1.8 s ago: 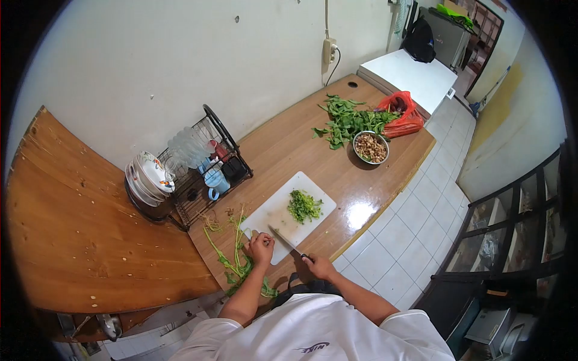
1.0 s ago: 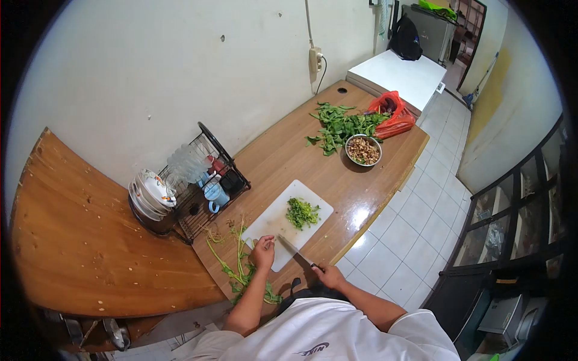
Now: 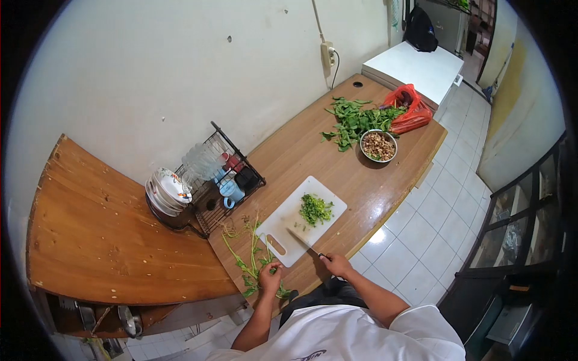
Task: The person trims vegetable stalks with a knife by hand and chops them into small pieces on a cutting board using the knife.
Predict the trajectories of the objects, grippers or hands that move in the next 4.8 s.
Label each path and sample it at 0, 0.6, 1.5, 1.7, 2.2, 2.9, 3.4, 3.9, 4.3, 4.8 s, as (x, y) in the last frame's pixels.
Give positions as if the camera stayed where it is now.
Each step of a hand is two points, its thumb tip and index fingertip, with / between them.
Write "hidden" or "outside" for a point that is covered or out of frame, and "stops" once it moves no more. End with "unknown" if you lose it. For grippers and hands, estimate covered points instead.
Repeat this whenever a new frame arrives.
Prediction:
kitchen knife with black handle: (307, 245) (314, 251) (316, 240) (306, 250) (306, 266) (306, 255) (307, 255) (306, 246) (308, 250) (302, 247)
leafy green vegetable stalk: (270, 263) (268, 264) (260, 266) (258, 264) (264, 260) (266, 257) stops
left hand: (280, 267)/(278, 265) (292, 233)/(280, 229) (265, 261)/(263, 260) (263, 257)/(261, 256) (269, 244)/(266, 242) (285, 252)/(287, 246) (287, 239)/(285, 238) (288, 240)/(287, 238) stops
right hand: (321, 258)/(326, 260) (327, 269)/(335, 263) (321, 254)/(325, 258) (317, 266)/(323, 268) (316, 283)/(322, 285) (315, 273)/(317, 279) (317, 271)/(318, 277) (319, 263)/(325, 268) (319, 266)/(324, 271) (312, 262)/(318, 265)

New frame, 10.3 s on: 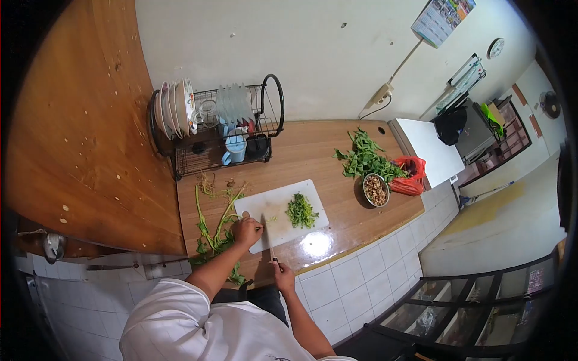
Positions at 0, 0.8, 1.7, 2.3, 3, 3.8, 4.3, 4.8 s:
kitchen knife with black handle: (270, 244) (267, 251) (266, 252) (266, 251) (264, 250) (262, 249) (264, 253) (264, 253)

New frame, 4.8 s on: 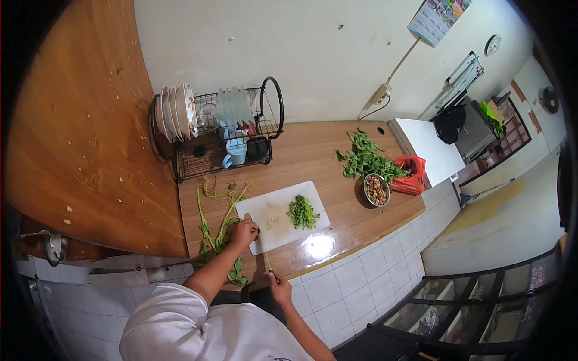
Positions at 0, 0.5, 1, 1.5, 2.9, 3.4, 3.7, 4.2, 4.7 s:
kitchen knife with black handle: (266, 255) (265, 253) (264, 246) (265, 254) (266, 243) (266, 253) (266, 249) (263, 242) (264, 249)

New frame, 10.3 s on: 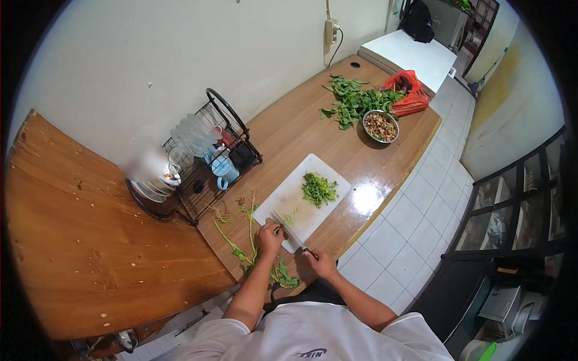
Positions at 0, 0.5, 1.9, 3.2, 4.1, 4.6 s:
kitchen knife with black handle: (294, 236) (294, 232) (293, 235) (309, 232) (312, 245) (308, 244)
left hand: (281, 229)/(280, 227) (281, 230)/(280, 226) (279, 227)/(276, 224) (272, 223)/(271, 217) (290, 233)/(288, 231) (290, 235)/(288, 232)
right hand: (306, 253)/(310, 256) (304, 249)/(309, 252) (302, 250)/(307, 252) (321, 248)/(322, 256) (327, 258)/(331, 259) (324, 256)/(329, 257)

